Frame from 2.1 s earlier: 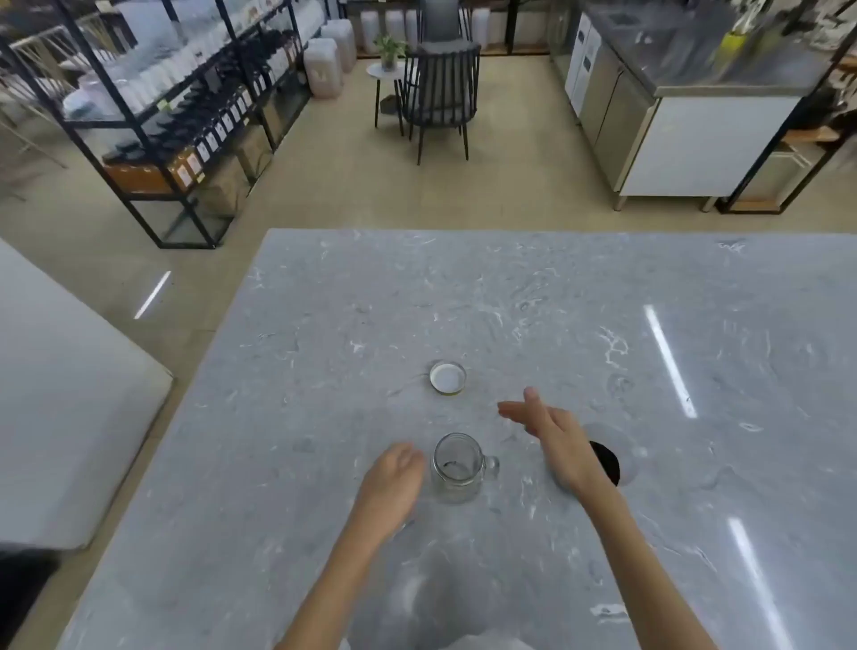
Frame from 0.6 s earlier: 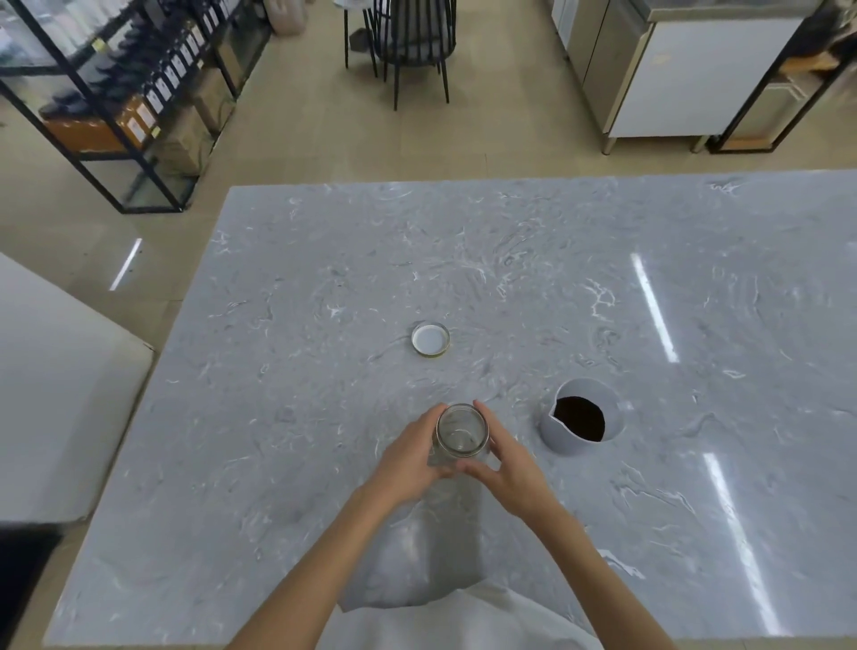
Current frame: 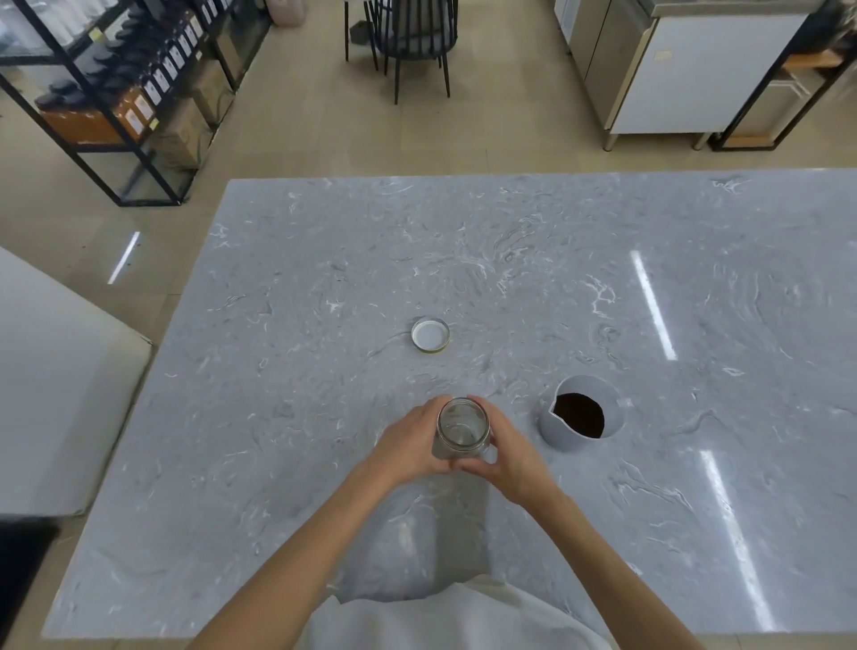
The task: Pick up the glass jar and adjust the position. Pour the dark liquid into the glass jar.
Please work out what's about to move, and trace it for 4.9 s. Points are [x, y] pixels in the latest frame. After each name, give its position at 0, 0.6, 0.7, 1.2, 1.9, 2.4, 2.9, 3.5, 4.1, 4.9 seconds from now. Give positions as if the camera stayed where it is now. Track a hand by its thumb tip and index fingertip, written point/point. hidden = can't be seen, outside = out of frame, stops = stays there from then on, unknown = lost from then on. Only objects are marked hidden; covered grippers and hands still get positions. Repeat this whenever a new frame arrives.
glass jar with handle: [462, 429] [460, 431] [459, 429] [459, 429] [461, 430] [463, 427] [464, 425] [498, 384] [546, 324] [587, 291]
clear plastic measuring cup: [580, 413] [580, 413] [580, 413] [571, 418] [568, 419] [560, 421] [536, 411] [544, 362] [584, 279] [620, 238]
left hand: [473, 465]/[459, 406] [463, 465]/[449, 396] [463, 466]/[448, 395] [463, 464]/[450, 397] [467, 463]/[449, 398] [470, 463]/[451, 396] [472, 461]/[465, 390] [502, 419]/[486, 356] [557, 358]/[526, 289] [603, 323]/[564, 258]
right hand: [448, 461]/[464, 398] [579, 450]/[609, 357] [576, 447]/[599, 361] [568, 435]/[580, 394] [557, 449]/[572, 378] [549, 434]/[568, 386] [524, 434]/[522, 369] [540, 392]/[505, 332] [583, 318]/[526, 272] [617, 273]/[564, 237]

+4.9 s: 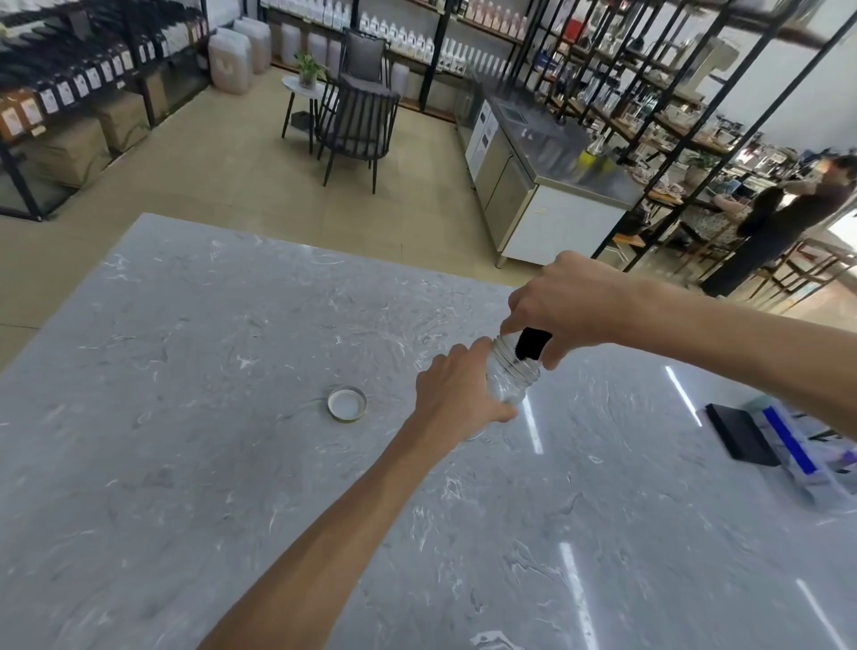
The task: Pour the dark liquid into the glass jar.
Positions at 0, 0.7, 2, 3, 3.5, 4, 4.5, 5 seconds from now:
glass jar with handle: [506, 375] [516, 364] [501, 370] [475, 368] [473, 352] stops
clear plastic measuring cup: [540, 336] [546, 321] [538, 311] [504, 325] [505, 311] [508, 311] [508, 305] [502, 298]
left hand: [517, 403]/[488, 346] [530, 388]/[499, 335] [522, 390]/[490, 344] [486, 390]/[457, 333] [485, 375]/[455, 322] stops
right hand: [533, 363]/[494, 329] [545, 348]/[526, 319] [538, 347]/[523, 316] [509, 347]/[488, 320] [508, 335]/[474, 303] [513, 338]/[479, 303] [507, 333]/[466, 295] [502, 330]/[465, 295]

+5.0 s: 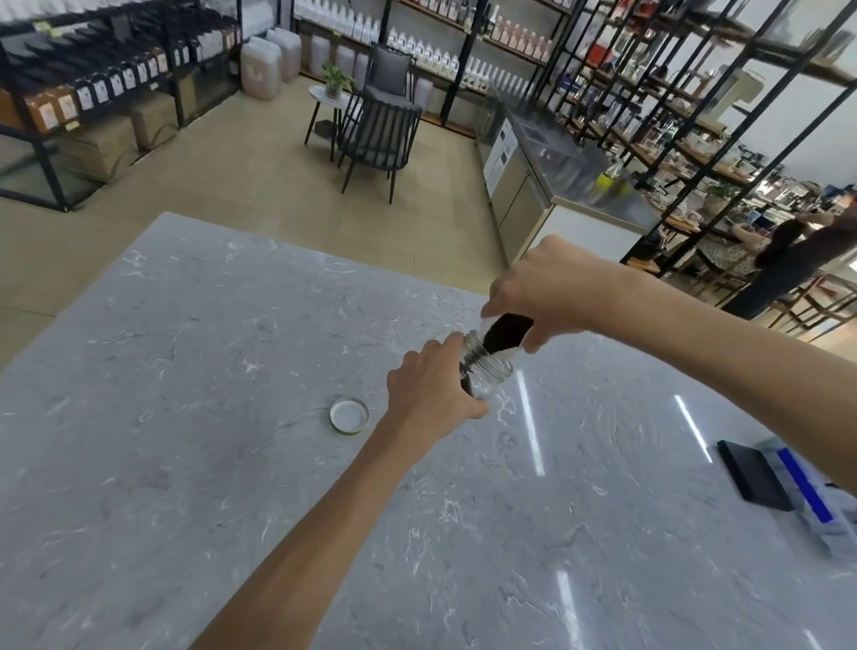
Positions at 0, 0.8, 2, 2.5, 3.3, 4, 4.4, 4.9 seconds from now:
glass jar with handle: [481, 371] [483, 366] [502, 340] [484, 335] [482, 339] [480, 341] [478, 338] [480, 331]
clear plastic measuring cup: [514, 323] [516, 317] [528, 293] [509, 291] [505, 303] [502, 306] [510, 296] [532, 248]
left hand: [488, 399]/[462, 345] [505, 389]/[466, 338] [517, 363]/[482, 313] [498, 363]/[465, 312] [490, 366]/[461, 316] [489, 363]/[460, 319] [491, 359]/[459, 313] [503, 348]/[467, 305]
right hand: [513, 356]/[477, 317] [523, 337]/[496, 311] [538, 320]/[514, 290] [514, 325]/[479, 296] [513, 330]/[478, 291] [513, 321]/[462, 289] [513, 307]/[424, 263] [522, 284]/[431, 251]

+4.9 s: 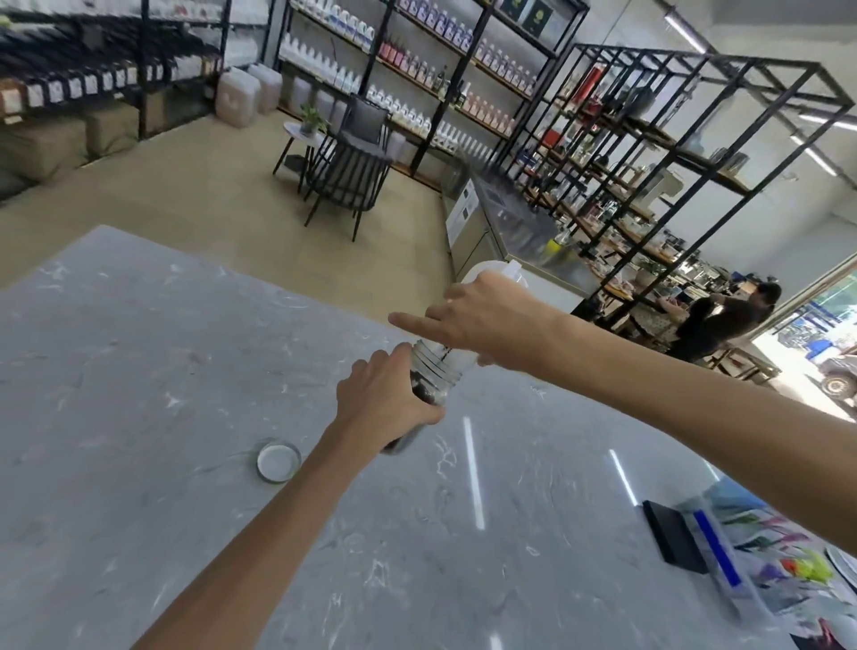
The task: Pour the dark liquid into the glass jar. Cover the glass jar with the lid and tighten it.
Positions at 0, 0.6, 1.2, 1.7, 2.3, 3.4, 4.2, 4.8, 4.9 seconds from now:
glass jar with handle: [422, 385] [434, 390] [436, 384] [431, 385] [356, 424] [263, 562] [245, 585] [240, 592] [240, 593]
clear plastic measuring cup: [474, 311] [473, 339] [467, 345] [457, 348] [429, 380] [375, 603] stops
left hand: [442, 403]/[411, 357] [450, 411]/[421, 356] [444, 409]/[418, 353] [440, 413]/[411, 355] [380, 453]/[357, 382] [271, 610]/[281, 521] [236, 646]/[262, 541] [230, 635]/[244, 544] [231, 639]/[247, 545]
right hand: [464, 342]/[378, 304] [473, 360]/[396, 292] [466, 361]/[397, 302] [463, 360]/[395, 292] [415, 413]/[415, 329] [364, 609]/[397, 523] [392, 542]/[365, 517] [291, 472]/[293, 455] [261, 466]/[291, 436]

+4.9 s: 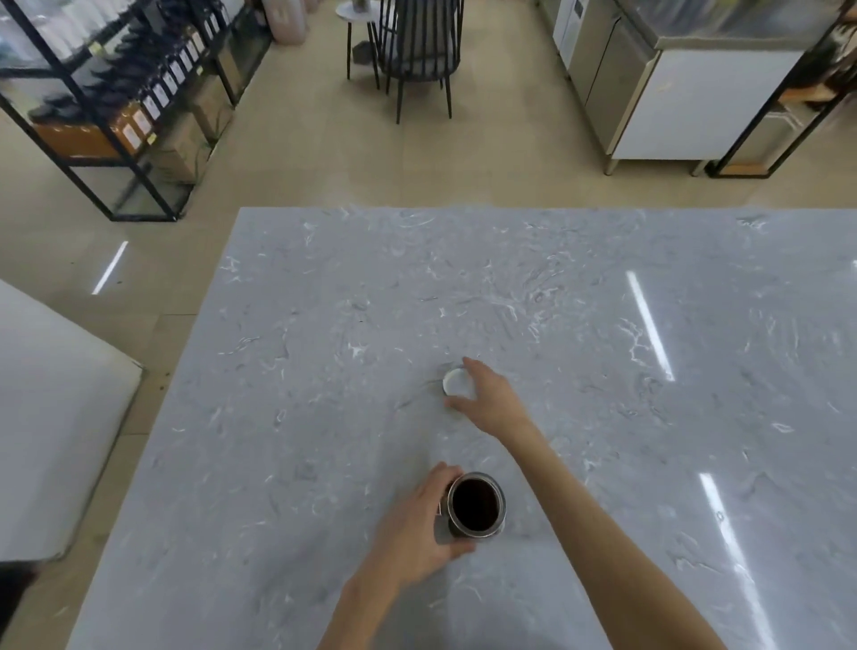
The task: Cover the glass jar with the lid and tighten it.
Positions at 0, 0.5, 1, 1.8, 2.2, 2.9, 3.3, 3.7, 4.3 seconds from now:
yellow metal jar lid: [459, 385] [484, 397] [502, 471] [476, 496] stops
left hand: [478, 545]/[462, 468] [475, 546]/[462, 476] [476, 545]/[463, 463] [481, 545]/[478, 475] [481, 544]/[480, 482] [483, 548]/[477, 473] stops
right hand: [449, 396]/[466, 361] [480, 389]/[483, 392] [508, 480]/[520, 473] [459, 535]/[490, 501] [455, 532]/[494, 508] [461, 537]/[495, 504] [447, 531]/[491, 490] [471, 545]/[461, 467] [455, 538]/[476, 475]

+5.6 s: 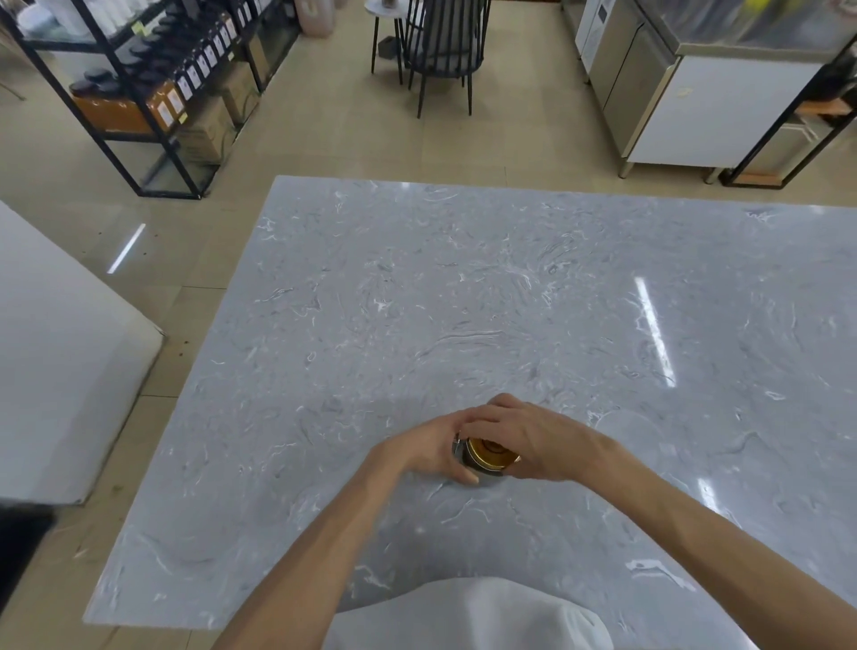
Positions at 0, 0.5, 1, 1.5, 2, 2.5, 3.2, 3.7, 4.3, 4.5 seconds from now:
yellow metal jar lid: [491, 448] [490, 463] [490, 443] [517, 411] [494, 441] [495, 442] [498, 444] [496, 439] [483, 444] [480, 444]
left hand: [480, 484]/[492, 421] [469, 488]/[491, 450] [488, 485]/[490, 422] [488, 482]/[491, 418] [491, 484]/[491, 422] [491, 484]/[489, 419] [489, 488]/[492, 420] [489, 481]/[490, 414] [482, 477]/[493, 436] [494, 465]/[499, 442]
right hand: [496, 463]/[455, 433] [524, 453]/[473, 472] [472, 464]/[479, 412] [507, 441]/[492, 377] [484, 464]/[474, 411] [485, 464]/[479, 414] [479, 446]/[520, 425] [503, 436]/[514, 397] [466, 446]/[464, 413] [469, 429]/[468, 421]

